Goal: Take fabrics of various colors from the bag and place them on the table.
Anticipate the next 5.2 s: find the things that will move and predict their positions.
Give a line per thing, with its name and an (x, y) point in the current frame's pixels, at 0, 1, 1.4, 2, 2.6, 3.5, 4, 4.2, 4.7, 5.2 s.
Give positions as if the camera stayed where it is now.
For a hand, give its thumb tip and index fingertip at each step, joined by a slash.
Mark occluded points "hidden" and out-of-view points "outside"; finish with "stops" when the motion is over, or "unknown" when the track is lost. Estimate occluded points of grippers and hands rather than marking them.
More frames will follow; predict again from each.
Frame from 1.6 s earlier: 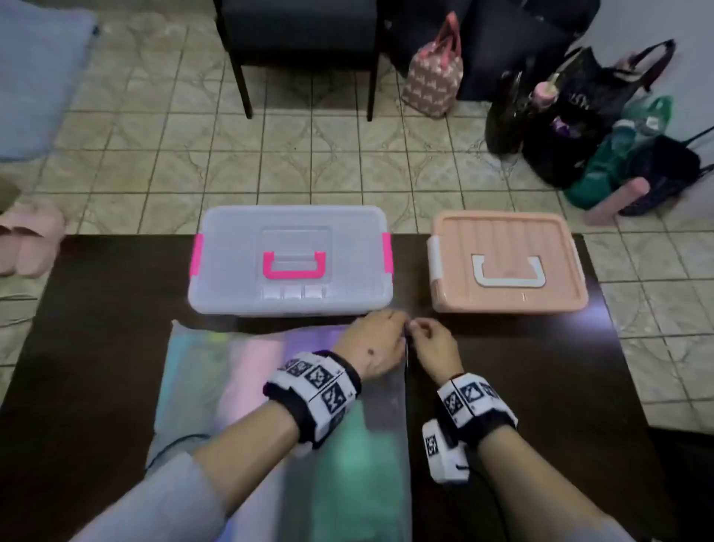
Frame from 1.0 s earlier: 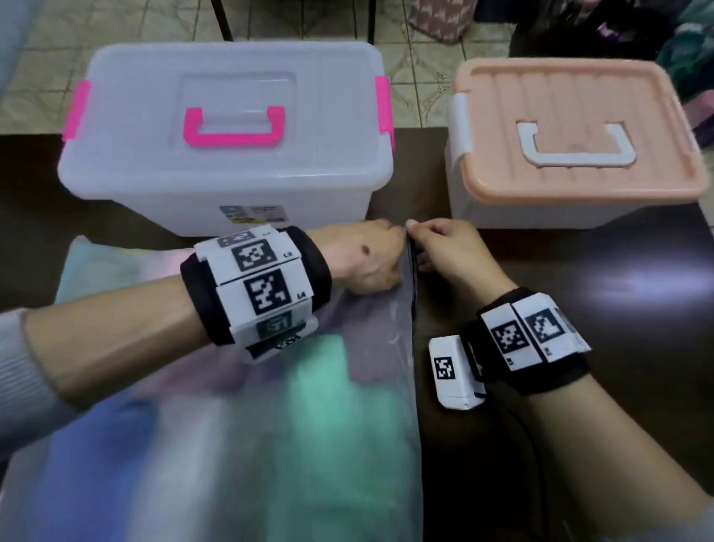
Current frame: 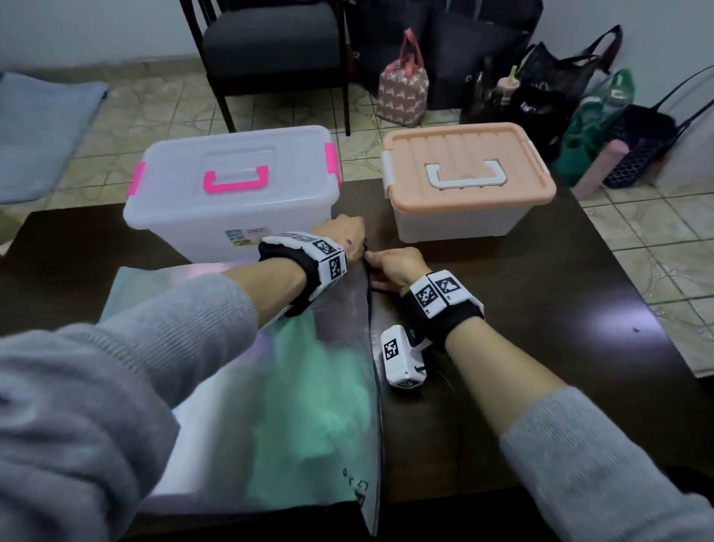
translucent zip bag: (251, 391) (233, 380) (228, 397) (227, 396) (210, 394) (296, 383) (300, 377) (302, 375) (305, 377) (303, 381)
brown fabric roll: (343, 313) (343, 313) (343, 313) (343, 313) (343, 313) (431, 309) (450, 303) (503, 293) (580, 274) (568, 271)
right hand: (363, 257)/(362, 259) (368, 330)/(374, 338) (378, 435)/(381, 438) (378, 424)/(378, 435) (388, 355)/(381, 358) (405, 273)/(426, 290) (418, 295)/(443, 286) (485, 275)/(500, 270) (561, 266)/(598, 260) (581, 231)/(608, 249)

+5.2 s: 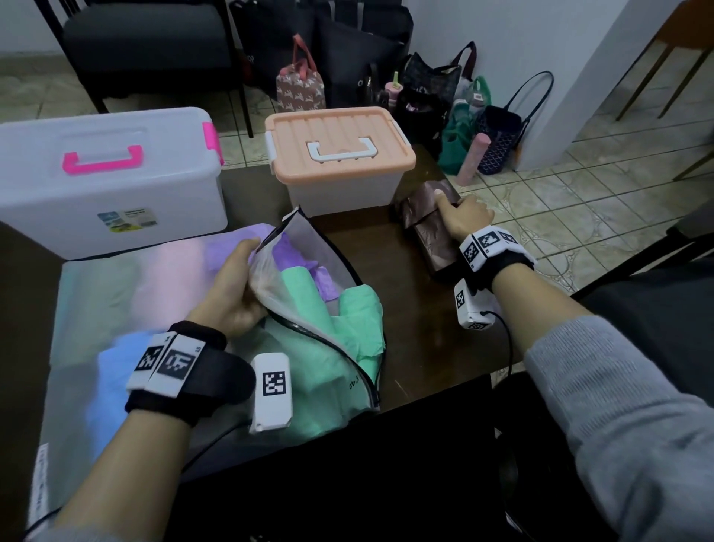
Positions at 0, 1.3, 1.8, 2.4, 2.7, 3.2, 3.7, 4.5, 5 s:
translucent zip bag: (201, 346) (191, 356) (194, 356) (187, 359) (188, 357) (196, 357) (196, 354) (196, 356) (189, 360)
brown fabric roll: (433, 224) hidden (428, 243) stops
mint green fabric roll: (309, 315) (425, 252) (483, 293) (509, 320) stops
mint green fabric roll: (361, 324) (361, 324) (361, 324) (346, 324) (351, 306) (456, 270) (458, 300) (462, 315) (456, 355)
left hand: (268, 241)/(297, 251) (243, 260)/(282, 269) (252, 263)/(282, 267) (244, 244)/(272, 252) (242, 245)/(272, 254) (249, 249)/(271, 253) (251, 254)/(273, 255) (263, 275)/(280, 284) (225, 280)/(228, 313)
right hand: (439, 191)/(464, 206) (396, 232)/(415, 228) (460, 294)/(502, 267) (329, 312)/(369, 315) (335, 302)/(370, 291) (440, 274)/(477, 243) (445, 310)/(473, 283) (449, 267)/(482, 247) (300, 309)/(297, 321)

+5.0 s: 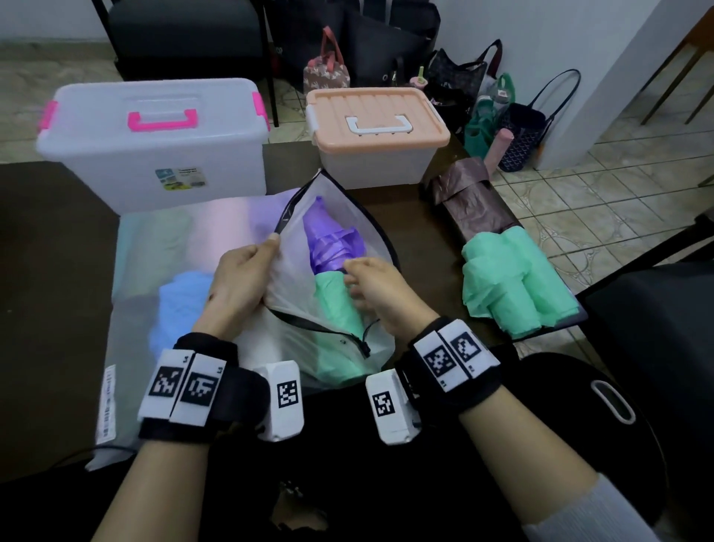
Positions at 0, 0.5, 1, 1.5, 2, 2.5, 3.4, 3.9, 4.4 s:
mint green fabric roll: (338, 322) (339, 318) (403, 231) (457, 281) (458, 287) stops
purple fabric roll: (330, 237) (330, 237) (330, 237) (330, 237) (330, 237) (324, 247) (428, 182) (433, 183) (425, 206)
left hand: (275, 231)/(276, 263) (280, 235)/(271, 265) (271, 234)/(265, 265) (269, 233)/(268, 263) (246, 220)/(248, 247) (241, 223)/(251, 250) (201, 214)/(218, 231) (198, 220)/(222, 233) (199, 221)/(223, 231)
right hand: (341, 263)/(340, 273) (323, 307)/(336, 306) (396, 196)/(409, 186) (439, 266)/(468, 228) (386, 210)/(389, 184) (305, 250)/(333, 245) (413, 183)/(436, 185) (420, 195)/(450, 188) (413, 220)/(443, 214)

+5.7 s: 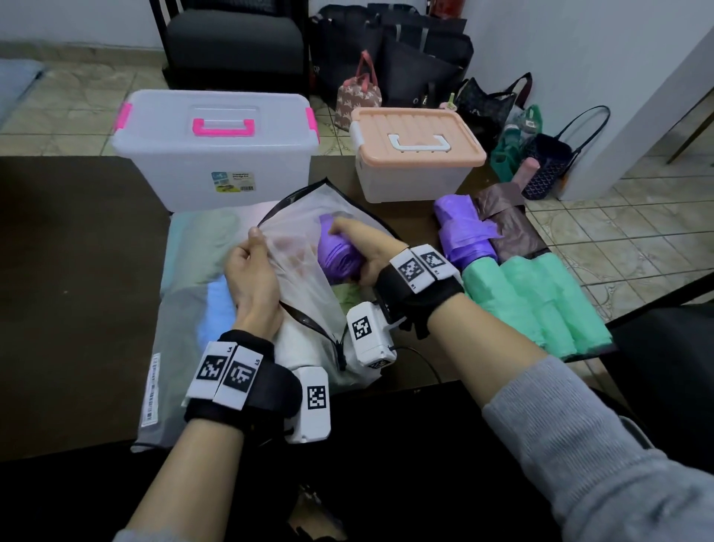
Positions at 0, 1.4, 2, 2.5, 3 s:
translucent zip bag: (262, 307) (275, 297) (285, 308) (292, 314) (296, 299)
purple fabric roll: (338, 251) (438, 224) (439, 231) stops
left hand: (252, 225)/(266, 253) (251, 225)/(267, 254) (361, 207)/(370, 188) (286, 243)/(270, 219) (161, 293)/(152, 302)
right hand: (323, 236)/(325, 252) (428, 247)/(460, 223) (451, 268)/(462, 243) (448, 264)/(455, 234) (448, 270)/(450, 243)

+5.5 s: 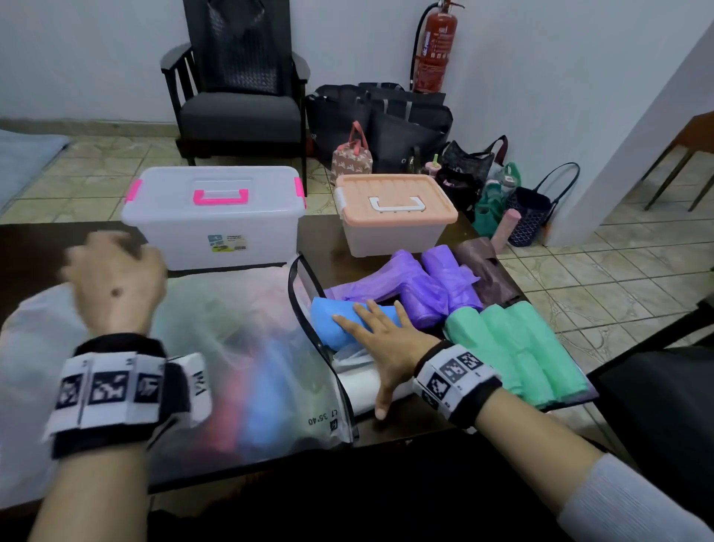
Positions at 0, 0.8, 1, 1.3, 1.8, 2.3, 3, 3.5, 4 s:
translucent zip bag: (184, 374) (184, 368) (184, 364) (186, 369) (165, 372) (146, 388) (157, 377) stops
blue fabric roll: (351, 322) (411, 321) (438, 310) (434, 317) (433, 327) (425, 322) stops
white fabric roll: (368, 383) (400, 362) (422, 341) (419, 348) (408, 356) (385, 379) stops
olive green fabric roll: (312, 391) (312, 391) (312, 391) (312, 391) (312, 391) (299, 375) (351, 277) (370, 267) (385, 265)
left hand: (154, 230)/(140, 226) (269, 313)/(271, 324) (267, 289)/(269, 307) (232, 264)/(234, 284) (216, 270)/(217, 290) (225, 293)/(229, 310) (232, 292)/(238, 308) stops
right hand: (382, 415)/(336, 314) (388, 376)/(428, 327) (412, 355)/(459, 317) (395, 352)/(449, 338) (395, 338)/(438, 315) (293, 337)/(307, 345) (357, 249)/(363, 240) (378, 270)/(383, 256) (375, 272)/(398, 248)

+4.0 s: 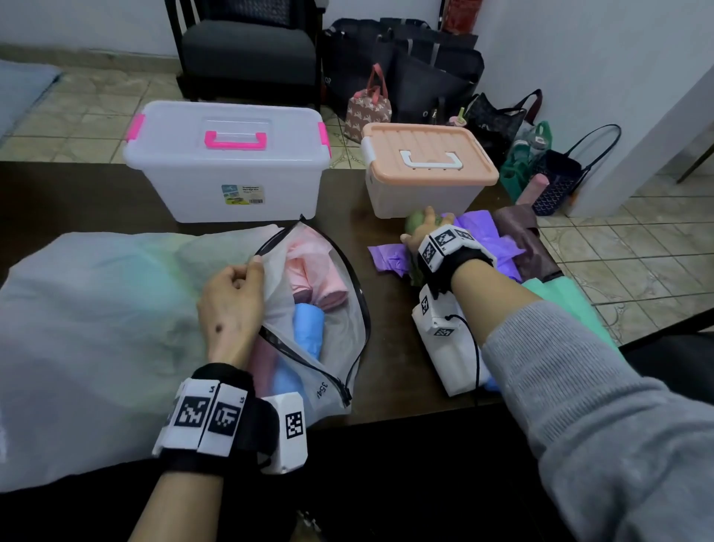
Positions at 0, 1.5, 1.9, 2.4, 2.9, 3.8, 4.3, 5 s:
translucent zip bag: (173, 341) (171, 344) (173, 338) (168, 341) (163, 343) (174, 332) (169, 333) (158, 340)
light pink fabric roll: (321, 272) (359, 231) (381, 239) (369, 257) (387, 255) stops
light pink fabric roll: (298, 279) (298, 279) (298, 279) (298, 279) (294, 273) (412, 328) (396, 322) (405, 303)
left hand: (254, 252)/(261, 274) (239, 242)/(245, 265) (239, 244)/(245, 266) (218, 234)/(231, 255) (207, 241)/(223, 270) (211, 255)/(224, 281) (198, 256)/(217, 285) (173, 263)/(201, 280)
right hand: (404, 236)/(429, 210) (357, 238)/(369, 198) (380, 242)/(389, 209) (358, 226)/(369, 196) (278, 265)/(293, 268) (394, 306)/(422, 309) (378, 328)/(395, 287) (220, 284)/(237, 279)

